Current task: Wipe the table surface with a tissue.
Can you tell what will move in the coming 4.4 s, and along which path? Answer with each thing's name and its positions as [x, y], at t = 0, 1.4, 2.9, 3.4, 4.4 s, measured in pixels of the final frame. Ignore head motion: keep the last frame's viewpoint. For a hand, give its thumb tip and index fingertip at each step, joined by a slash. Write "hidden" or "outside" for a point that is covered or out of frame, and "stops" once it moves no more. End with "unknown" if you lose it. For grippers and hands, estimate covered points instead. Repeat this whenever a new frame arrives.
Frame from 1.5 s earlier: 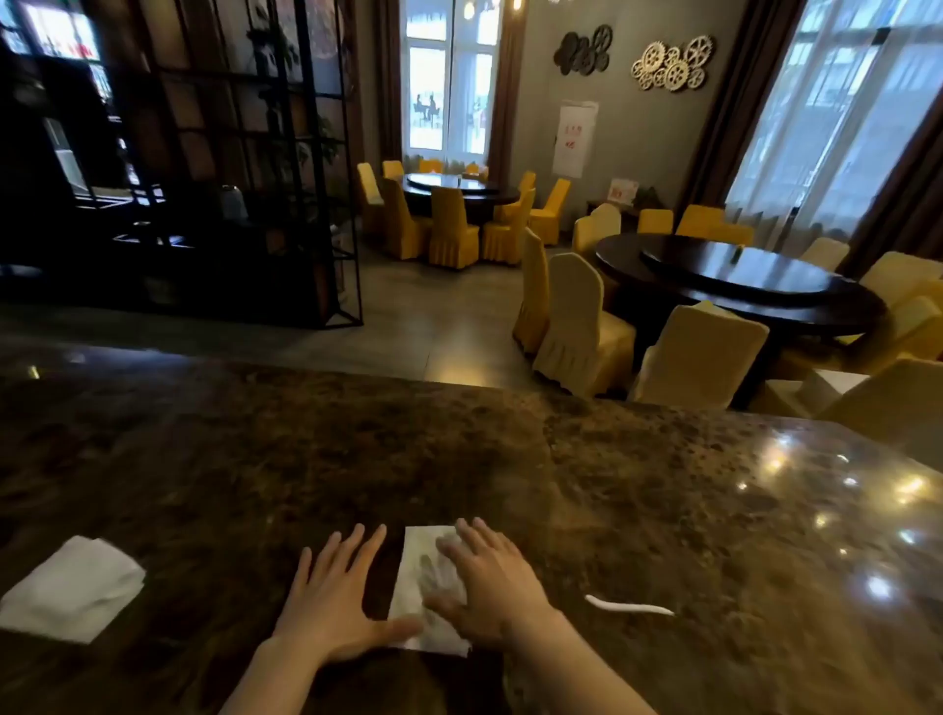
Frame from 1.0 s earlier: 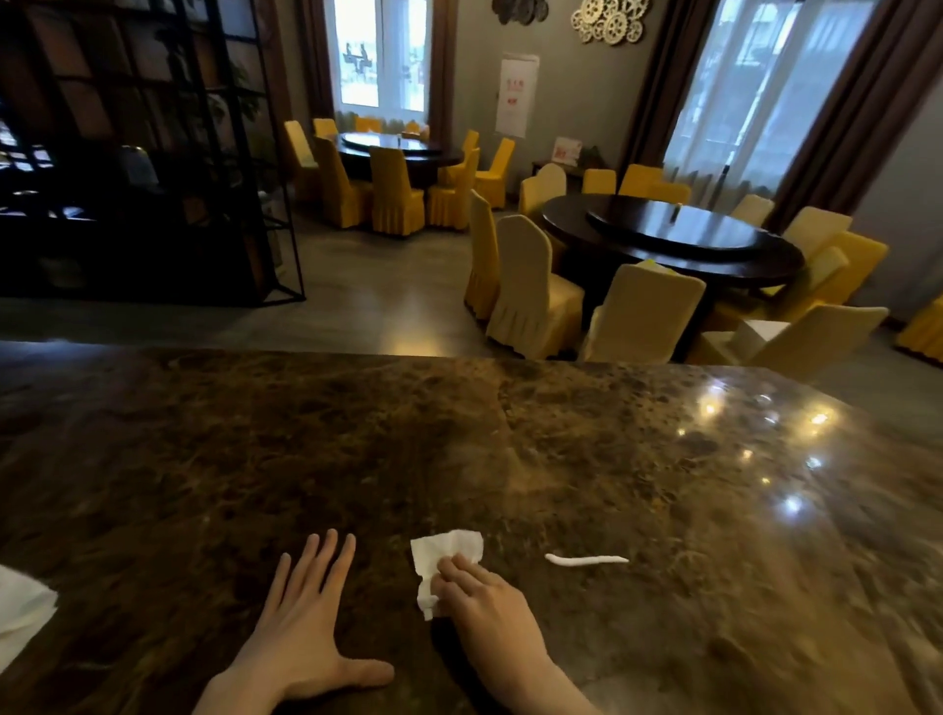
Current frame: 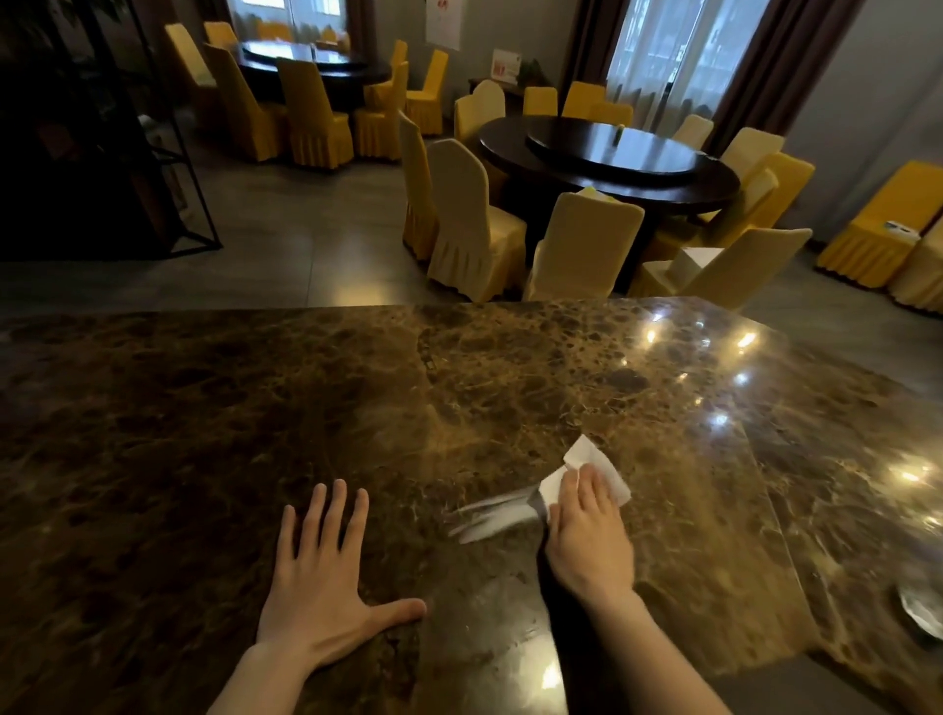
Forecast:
white paper tissue: [584, 472] [543, 501] [595, 475] [587, 466] [528, 517]
right hand: [561, 499]/[580, 464] [561, 517]/[550, 518] [605, 490]/[594, 495] [594, 480]/[588, 487] [551, 539]/[547, 547]

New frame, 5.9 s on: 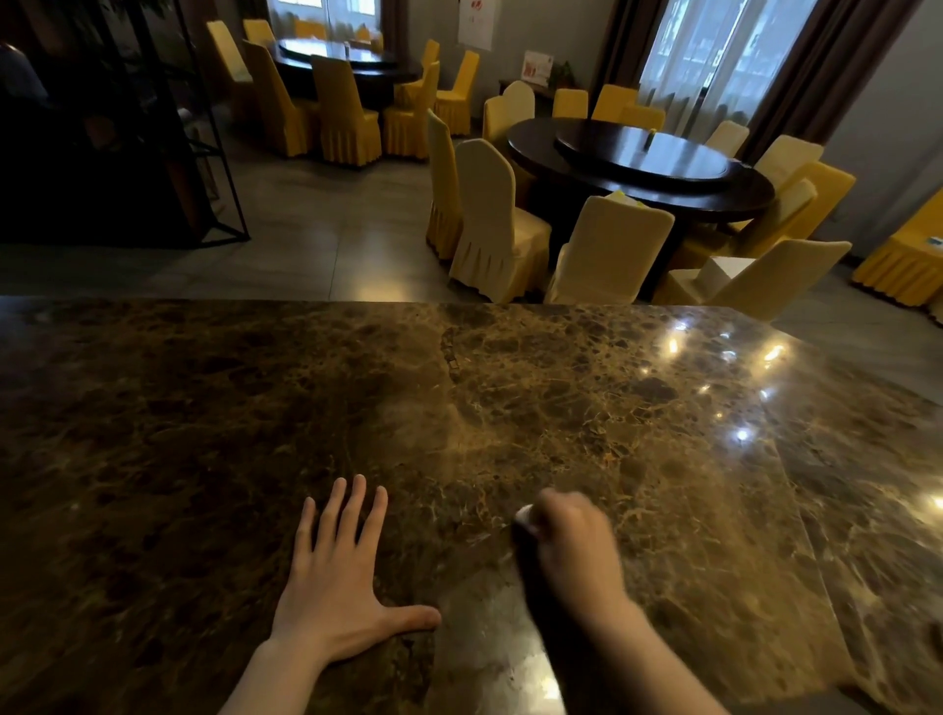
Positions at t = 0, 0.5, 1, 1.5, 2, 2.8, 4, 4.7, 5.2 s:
white paper tissue: [525, 516] [570, 494] [617, 502] [553, 506] [588, 508] [644, 510] hidden [508, 484] [567, 501]
right hand: [530, 520]/[533, 533] [585, 498]/[580, 502] [624, 504]/[617, 498] [564, 503]/[556, 511] [483, 548]/[479, 557] [648, 507]/[649, 522] [477, 520]/[461, 518] [519, 489]/[511, 490] [575, 512]/[564, 506]

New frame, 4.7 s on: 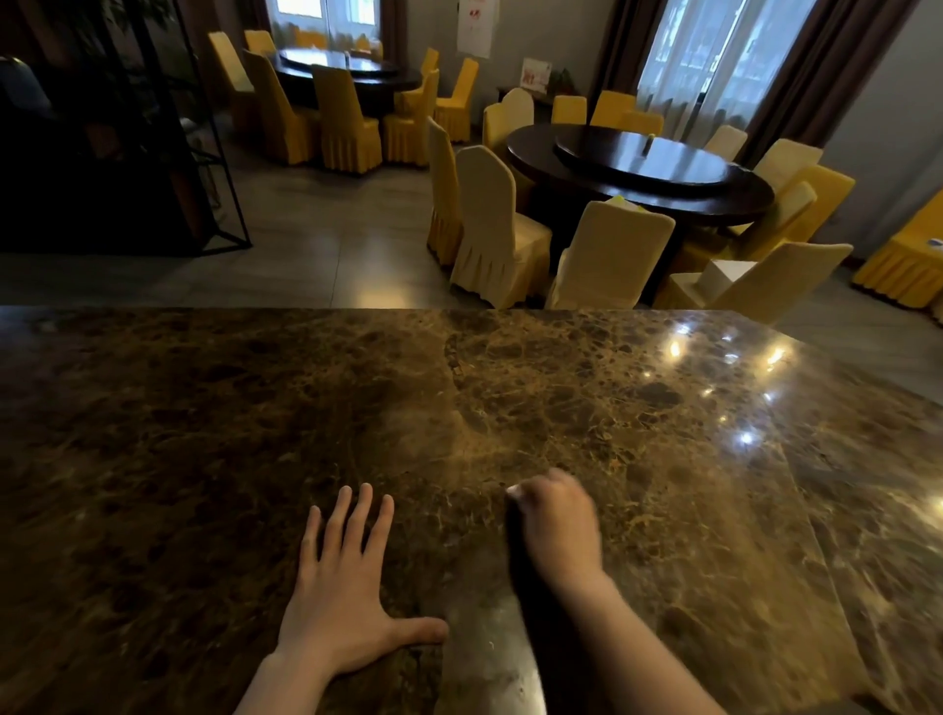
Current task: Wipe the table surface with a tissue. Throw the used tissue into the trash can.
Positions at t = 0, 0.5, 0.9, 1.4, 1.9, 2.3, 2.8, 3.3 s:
white paper tissue: [514, 491] [573, 509] [476, 571] [463, 554] [483, 591] [503, 627] outside hidden
left hand: [449, 623]/[383, 487] [450, 623]/[384, 487] [449, 621]/[383, 488] [449, 623]/[383, 489] [446, 619]/[382, 489] [450, 620]/[384, 490] [446, 655]/[373, 535] [446, 671]/[371, 548]
right hand: [525, 496]/[517, 498] [582, 519]/[571, 514] [478, 596]/[465, 582] [475, 572]/[458, 554] [514, 530]/[495, 523] [517, 622]/[499, 608] outside outside

